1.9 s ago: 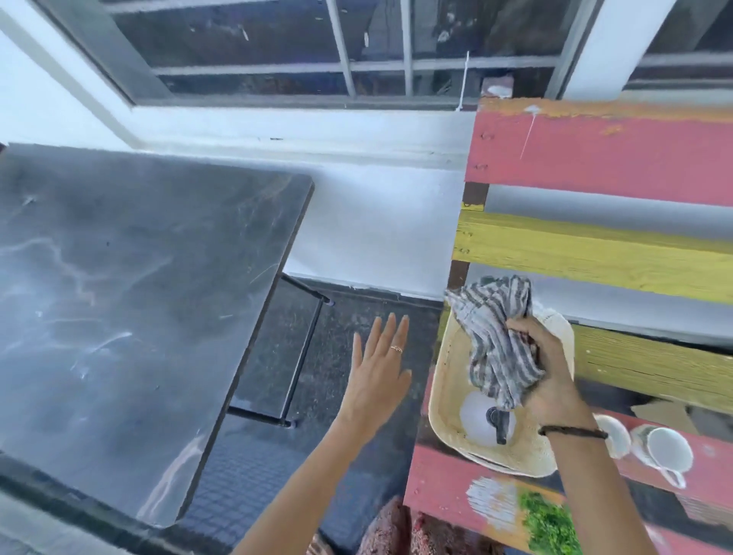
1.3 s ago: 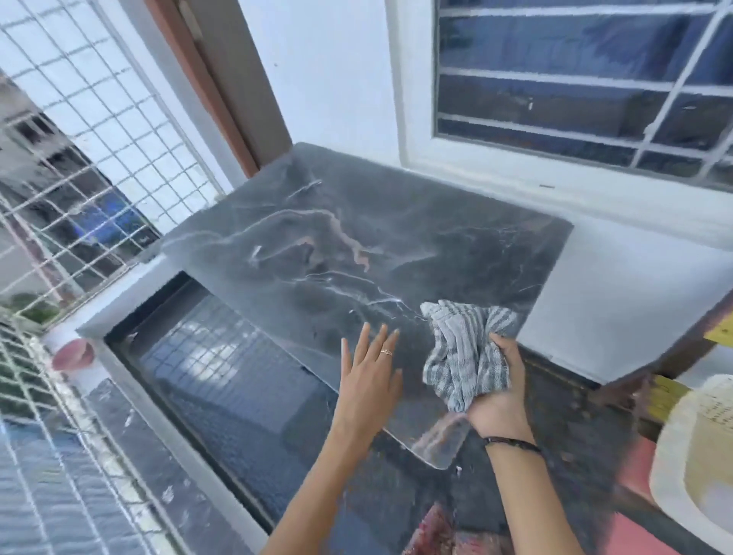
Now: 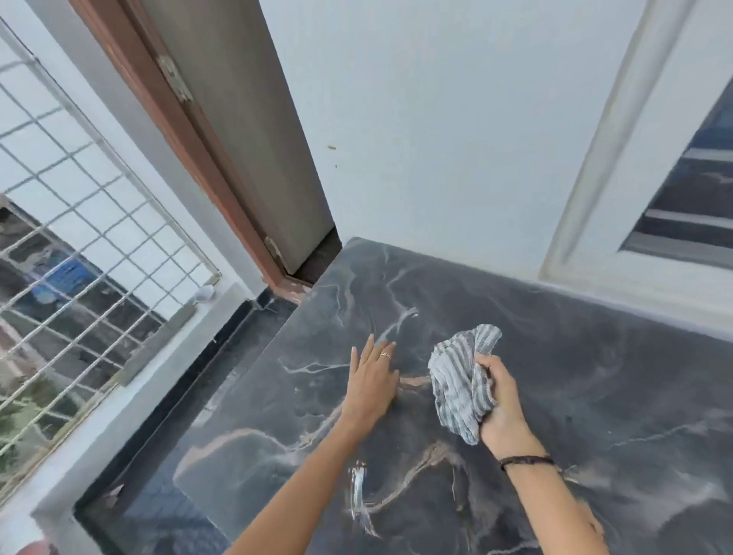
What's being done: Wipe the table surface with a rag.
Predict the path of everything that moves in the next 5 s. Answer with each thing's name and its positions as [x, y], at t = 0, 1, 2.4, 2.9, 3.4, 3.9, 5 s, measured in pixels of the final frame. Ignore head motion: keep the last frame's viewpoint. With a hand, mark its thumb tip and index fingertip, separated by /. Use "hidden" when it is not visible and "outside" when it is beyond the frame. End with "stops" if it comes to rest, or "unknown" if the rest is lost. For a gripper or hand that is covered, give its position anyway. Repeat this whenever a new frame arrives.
grey and white checked rag: [462, 381] [346, 251] [369, 278] [477, 288] [375, 294] [424, 286] [472, 301]
left hand: [391, 366]/[391, 336] [332, 273]/[325, 260] [341, 285]/[349, 273] [343, 283]/[349, 267] [343, 283]/[346, 266] [345, 268]/[347, 259] [429, 304]/[430, 285]
right hand: [469, 359]/[453, 361] [345, 257]/[348, 248] [359, 293]/[365, 283] [470, 294]/[486, 280] [368, 313]/[374, 298] [409, 298]/[423, 276] [470, 318]/[471, 300]

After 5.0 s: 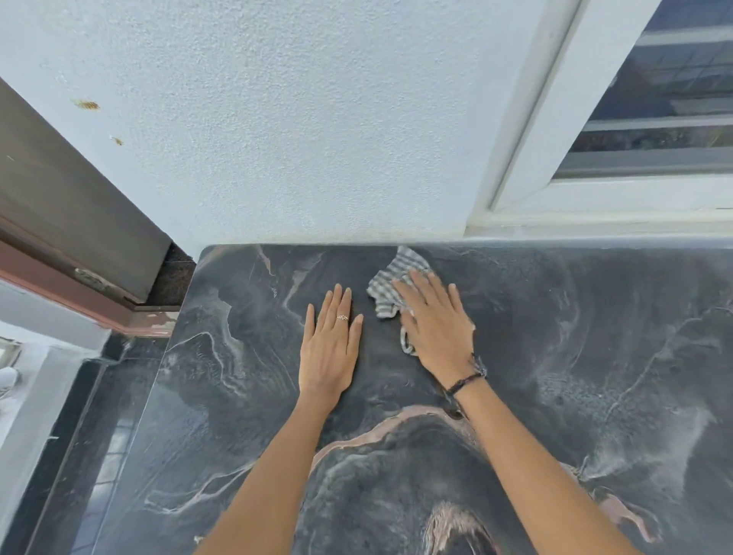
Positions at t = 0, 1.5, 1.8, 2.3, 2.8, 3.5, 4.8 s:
grey and white checked rag: [403, 288] [370, 325] [591, 317] [555, 352] [549, 300] [599, 287] outside
left hand: [356, 318]/[345, 286] [341, 310]/[334, 279] [428, 312]/[418, 283] [528, 302]/[508, 275] [514, 311]/[497, 281] [507, 306]/[492, 277] [656, 341]/[631, 307]
right hand: [409, 313]/[400, 287] [365, 362]/[355, 341] [588, 343]/[584, 317] [560, 385]/[549, 356] [541, 322]/[535, 302] [587, 313]/[588, 291] outside

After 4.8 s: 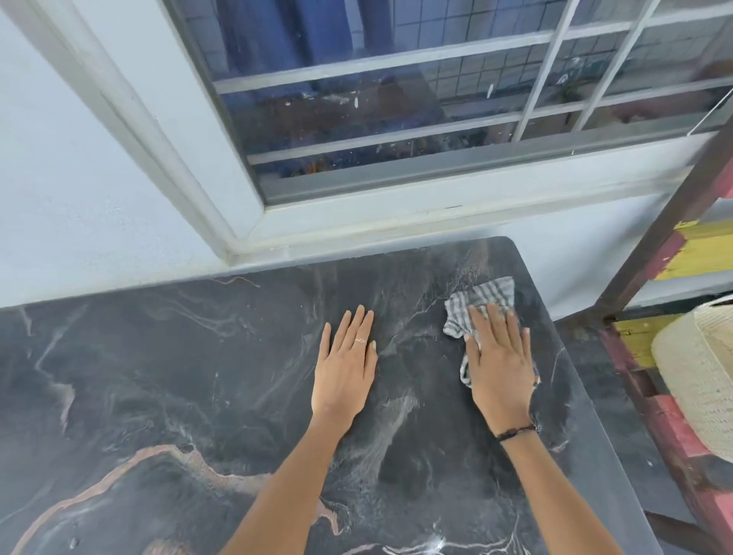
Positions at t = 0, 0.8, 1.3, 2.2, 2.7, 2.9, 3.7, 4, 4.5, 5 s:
grey and white checked rag: [482, 314] [456, 295] [484, 237] [560, 425] [265, 420] [411, 404] [206, 465] [201, 377] [123, 461] outside
left hand: [371, 342]/[367, 311] [372, 337]/[361, 306] [374, 339]/[363, 305] [328, 382]/[336, 349] [202, 459]/[210, 427] [204, 458]/[217, 426] outside outside outside outside
right hand: [472, 336]/[473, 316] [447, 323]/[450, 299] [478, 255]/[479, 237] [531, 444]/[550, 417] [263, 467]/[257, 432] [403, 438]/[412, 401] [204, 505]/[213, 460] [190, 411]/[197, 380] [126, 496]/[131, 456] outside

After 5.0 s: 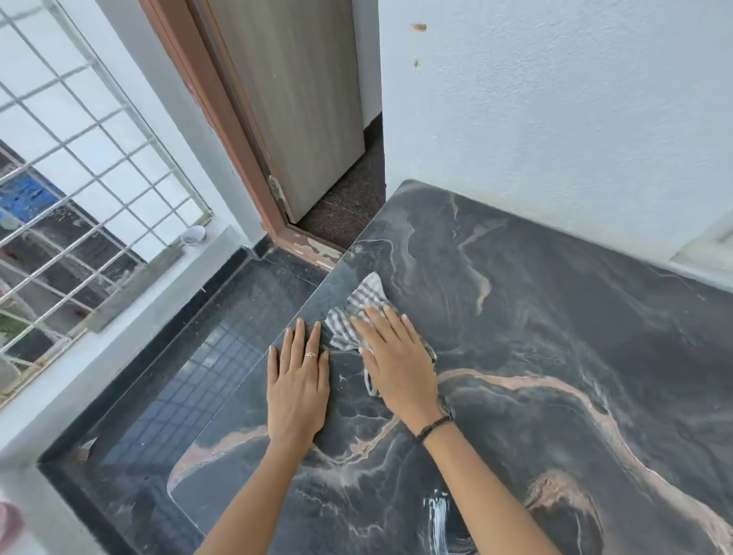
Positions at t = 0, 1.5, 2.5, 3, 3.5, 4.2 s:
grey and white checked rag: [362, 318] [406, 285] [336, 360] [582, 372] [498, 470] [409, 464]
left hand: [323, 353]/[313, 319] [263, 438]/[246, 398] [290, 439]/[280, 390] [338, 450]/[342, 403] [395, 451]/[389, 400] [375, 435]/[379, 395]
right hand: [365, 347]/[359, 322] [403, 304]/[400, 277] [345, 389]/[330, 357] [581, 399]/[574, 363] [507, 525]/[490, 468] [388, 549]/[391, 481]

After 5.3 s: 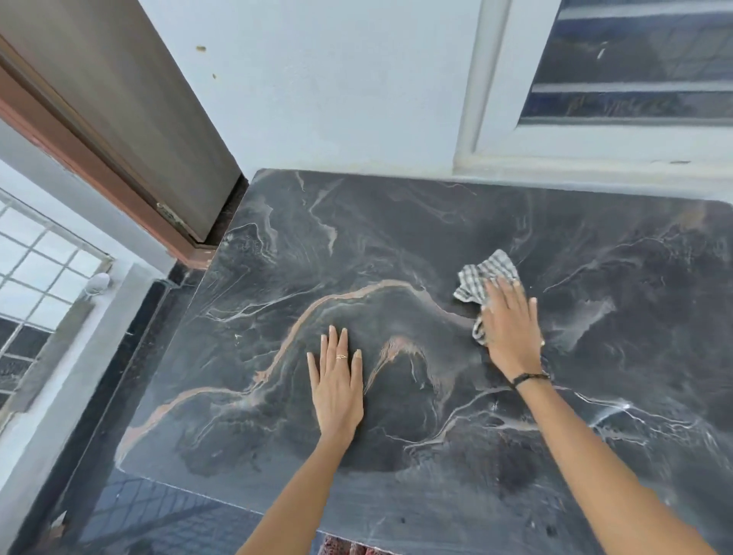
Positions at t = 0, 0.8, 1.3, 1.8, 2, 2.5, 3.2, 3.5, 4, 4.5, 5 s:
grey and white checked rag: [489, 285] [386, 358] [533, 364] [609, 380] outside [583, 376] [667, 370] outside outside [541, 461] outside
left hand: [354, 352]/[340, 327] [352, 349]/[340, 324] [365, 359]/[365, 335] [506, 372]/[492, 342] [526, 388]/[506, 355] [553, 388]/[522, 352] [630, 404]/[613, 375] [639, 407]/[630, 377] [609, 458]/[605, 425] [457, 465]/[446, 425] [461, 473]/[446, 427]
right hand: [492, 307]/[494, 280] [387, 416]/[375, 362] [512, 402]/[524, 361] [611, 425]/[614, 384] outside [599, 431]/[589, 380] [663, 411]/[662, 374] outside outside [525, 525]/[537, 473] outside

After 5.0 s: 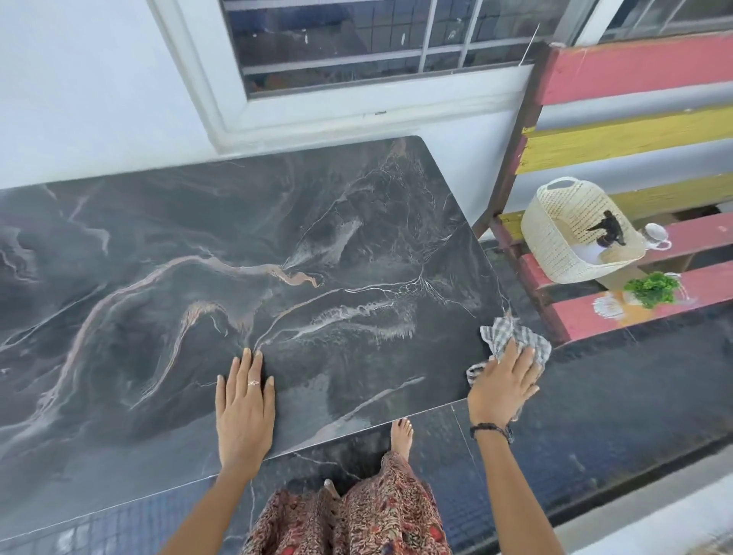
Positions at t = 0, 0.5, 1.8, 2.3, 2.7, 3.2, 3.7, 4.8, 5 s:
grey and white checked rag: [511, 347] [495, 339] [280, 388] [373, 311] [235, 346] [344, 339] [158, 349] [159, 317] [11, 338]
left hand: [268, 380]/[254, 355] [267, 379]/[256, 355] [194, 409]/[188, 389] [195, 407]/[189, 390] [197, 406]/[190, 385] [148, 418]/[167, 400] outside/[8, 424] outside outside
right hand: [494, 365]/[511, 345] [484, 356]/[497, 333] [284, 461]/[267, 396] [370, 340]/[368, 304] [265, 394]/[232, 352] [325, 370]/[337, 343] [166, 391]/[154, 345] [146, 341]/[157, 305] [22, 369]/outside

